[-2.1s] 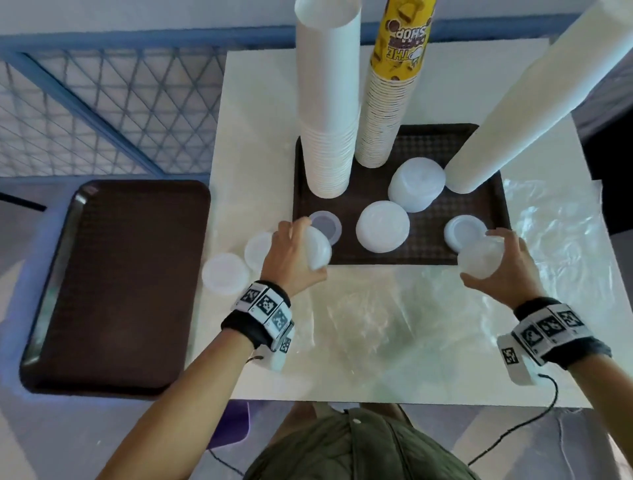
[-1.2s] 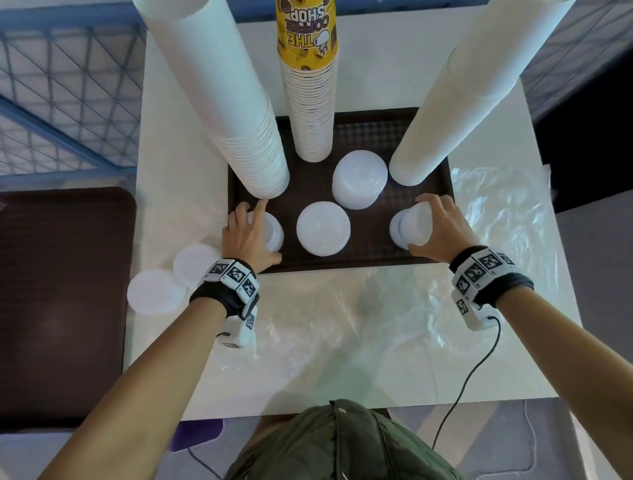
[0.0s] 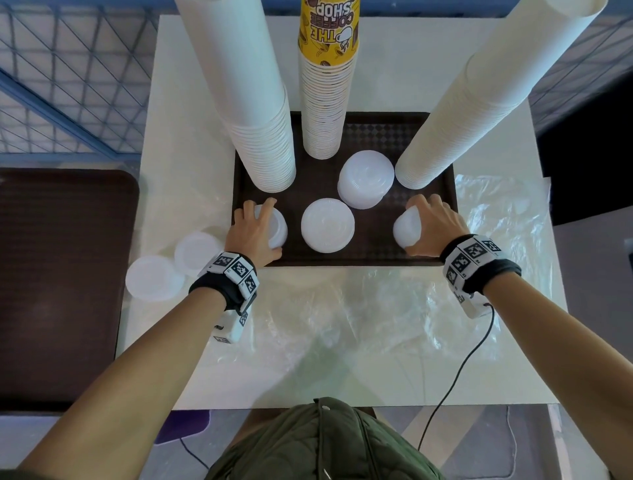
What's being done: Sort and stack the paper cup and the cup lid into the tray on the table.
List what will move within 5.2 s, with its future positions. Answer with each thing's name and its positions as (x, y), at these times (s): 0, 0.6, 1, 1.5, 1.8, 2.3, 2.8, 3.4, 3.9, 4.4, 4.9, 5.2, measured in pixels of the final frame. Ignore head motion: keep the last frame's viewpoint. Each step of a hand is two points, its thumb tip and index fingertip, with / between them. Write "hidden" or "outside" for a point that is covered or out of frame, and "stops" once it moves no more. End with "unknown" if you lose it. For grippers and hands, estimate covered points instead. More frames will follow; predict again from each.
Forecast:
stack of white cup lids: (154, 278) (154, 278) (164, 275) (174, 272) (175, 272) (167, 274) (165, 274) (183, 237) (272, 221) stops
stack of white cup lids: (198, 253) (198, 253) (189, 258) (197, 257) (197, 257) (196, 252) (194, 248) (370, 267) (439, 214) (430, 218) (416, 220) (416, 222)
left hand: (279, 252)/(272, 203) (221, 241)/(205, 202) (176, 297)/(150, 244) (180, 296)/(165, 248) (182, 295)/(163, 251) (174, 298)/(157, 255) (175, 299)/(156, 254) (204, 259)/(168, 216) (281, 249)/(263, 197) (278, 251)/(265, 191) (279, 247)/(265, 190) (288, 249)/(263, 180)
right hand: (405, 252)/(410, 207) (328, 248)/(340, 212) (195, 287)/(179, 228) (203, 281)/(193, 229) (205, 281)/(194, 232) (199, 279)/(192, 231) (194, 277)/(187, 224) (353, 299)/(372, 242) (425, 241)/(448, 192) (417, 245)/(435, 196) (408, 245)/(425, 196) (406, 246)/(423, 190)

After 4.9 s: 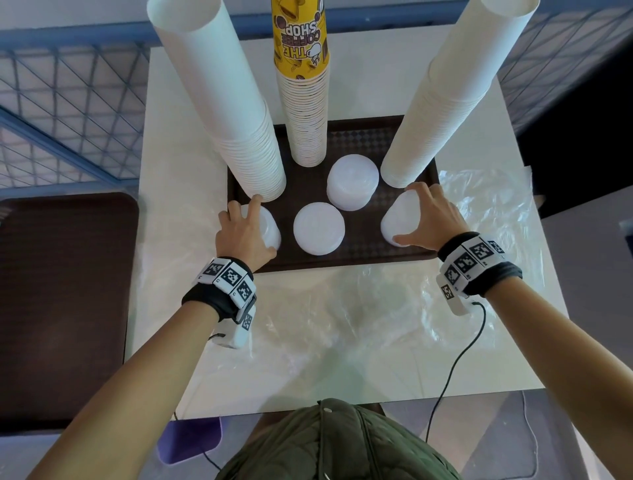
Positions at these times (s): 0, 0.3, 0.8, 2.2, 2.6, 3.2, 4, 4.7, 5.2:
stack of large white paper cups: (226, 104) (226, 104) (226, 104) (226, 104) (232, 114) (228, 77) (226, 60) stops
stack of slim white paper cups: (455, 89) (455, 89) (455, 89) (455, 89) (446, 103) (446, 99) (537, 112) (600, 94) outside
left hand: (274, 253)/(256, 199) (283, 253)/(254, 189) (271, 250)/(229, 196) (225, 131)/(138, 71) (246, 96)/(174, 43) (245, 57)/(185, 22) (398, 64)/(400, 113) (442, 154)/(422, 105) (364, 137)/(308, 79)
right hand: (397, 241)/(410, 193) (396, 242)/(407, 187) (397, 240)/(414, 176) (469, 112)/(523, 58) (439, 99)/(502, 38) (429, 103)/(473, 57) (536, 105)/(535, 104) (630, 71)/(586, 84) outside

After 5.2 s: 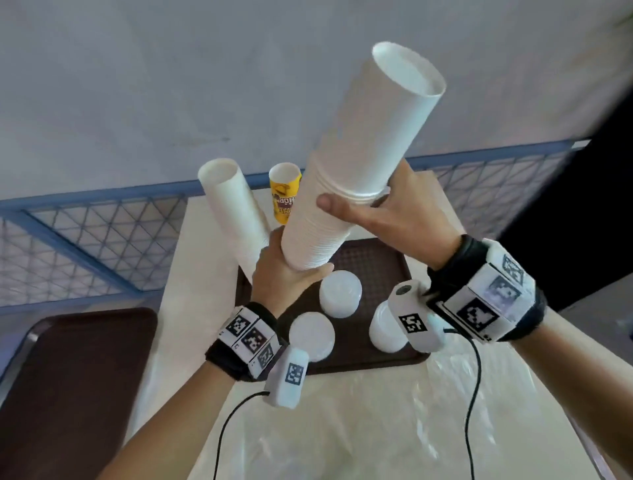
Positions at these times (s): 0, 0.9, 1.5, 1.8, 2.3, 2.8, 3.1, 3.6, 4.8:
stack of yellow printed paper cups: (285, 196) (293, 223) (346, 215) (386, 213) (388, 210) (388, 210) (389, 210) (391, 215) (361, 219)
stack of slim white paper cups: (356, 163) (140, 235) (188, 204) (272, 159) (316, 176) (308, 213) (308, 219) (310, 211) (319, 209)
left hand: (333, 267)/(293, 229) (227, 329)/(200, 298) (256, 306)/(229, 272) (307, 254)/(278, 224) (328, 238)/(300, 216) (330, 260)/(305, 244) (333, 263)/(312, 245) (326, 232)/(294, 210) (331, 231)/(307, 212)
right hand: (316, 198)/(340, 157) (282, 223)/(306, 175) (336, 218)/(349, 189) (376, 216)/(392, 186) (378, 220)/(392, 187) (378, 223)/(392, 190) (378, 223)/(392, 189) (383, 247)/(400, 212) (352, 258)/(357, 232)

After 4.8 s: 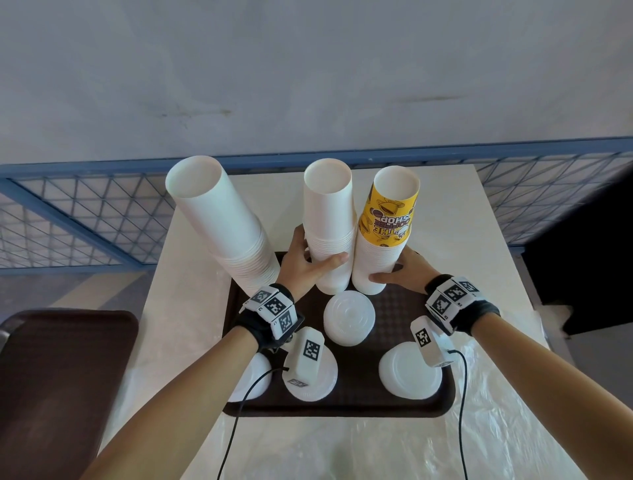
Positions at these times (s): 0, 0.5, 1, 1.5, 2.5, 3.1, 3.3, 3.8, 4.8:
stack of wide white lids: (311, 374) (311, 374) (311, 374) (311, 374) (311, 374) (301, 349) (298, 330) (308, 322) (306, 322)
stack of large white paper cups: (226, 228) (226, 228) (243, 229) (272, 231) (273, 226) stops
left hand: (345, 254)/(316, 221) (275, 288)/(260, 287) (277, 268)/(238, 234) (298, 274)/(265, 233) (327, 371)/(316, 330) (317, 405)/(308, 360) (312, 363)/(304, 332) (322, 356)/(313, 323) (319, 350)/(316, 312)
right hand: (367, 278)/(376, 243) (367, 275)/(375, 238) (368, 275)/(375, 240) (365, 275)/(373, 241) (414, 311)/(417, 285) (333, 342)/(331, 307) (339, 337)/(335, 302) (342, 353)/(341, 320) (342, 370)/(345, 320)

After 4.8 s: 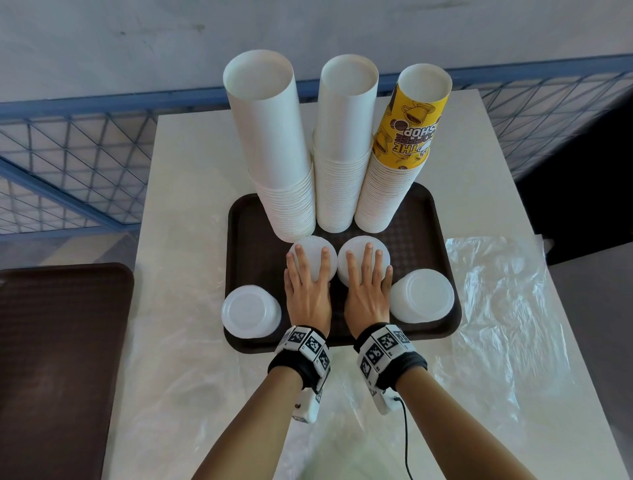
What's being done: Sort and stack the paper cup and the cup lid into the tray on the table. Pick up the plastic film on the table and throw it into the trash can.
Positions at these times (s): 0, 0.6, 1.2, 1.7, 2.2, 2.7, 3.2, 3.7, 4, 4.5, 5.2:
stack of white cup lids: (251, 312) (251, 312) (276, 313) (321, 312) stops
stack of white cup lids: (422, 296) (422, 296) (410, 305) (370, 309) stops
clear plastic film: (366, 416) (366, 416) (366, 416) (366, 416) (366, 416) (366, 416) (366, 416) (366, 416) (366, 416) (366, 416) (483, 472)
left hand: (327, 287)/(322, 249) (270, 275)/(252, 244) (279, 302)/(269, 289) (321, 303)/(310, 289) (279, 267)/(276, 264) (307, 255)/(295, 246) (309, 258)/(298, 249) (278, 242)/(270, 232) (324, 318)/(331, 287) (351, 438)/(352, 409) (450, 451)/(454, 442)
right hand: (350, 304)/(353, 255) (415, 289)/(434, 249) (405, 302)/(416, 283) (366, 309)/(382, 289) (398, 256)/(404, 255) (363, 259)/(376, 246) (363, 257)/(373, 247) (398, 239)/(413, 224) (433, 303)/(435, 278) (427, 444)/(430, 464) (512, 458)/(482, 441)

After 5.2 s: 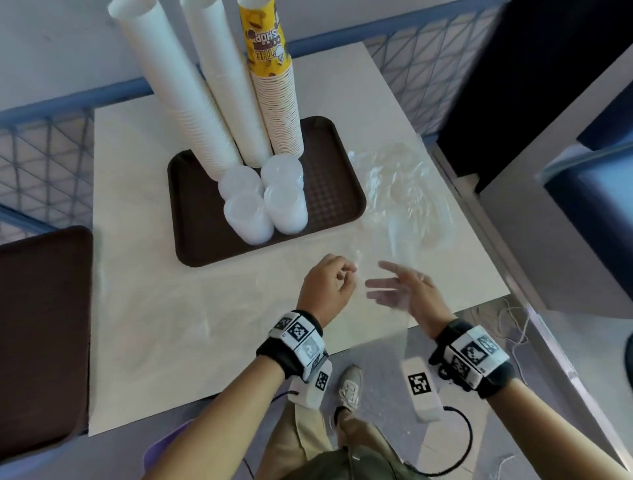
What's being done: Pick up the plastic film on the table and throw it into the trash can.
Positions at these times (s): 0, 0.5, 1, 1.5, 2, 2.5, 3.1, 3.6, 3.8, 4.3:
clear plastic film: (386, 292) (451, 306) (461, 295) (432, 325) (290, 332) (283, 334) (304, 345) (287, 360) (263, 345) (231, 313)
crinkled clear plastic film: (401, 196) (401, 196) (401, 196) (423, 241) (304, 261) (296, 274) (322, 273) (312, 288) (284, 283) (253, 251)
small clear plastic film: (188, 322) (188, 322) (188, 322) (188, 322) (188, 322) (188, 322) (201, 293) (243, 301) (201, 293) (142, 200)
left hand: (351, 274)/(356, 270) (366, 265)/(364, 268) (422, 214)/(417, 196) (381, 245)/(383, 241) (233, 308)/(237, 305) (160, 296)/(154, 291) (158, 308)/(157, 307) (199, 334)/(198, 326) (149, 294)/(148, 288) (88, 200)/(86, 196)
right hand: (396, 268)/(378, 266) (453, 269)/(430, 273) (464, 263)/(451, 257) (443, 284)/(422, 282) (281, 297)/(267, 291) (264, 303)/(250, 292) (289, 312)/(275, 298) (248, 330)/(274, 306) (222, 327)/(248, 301) (186, 283)/(212, 272)

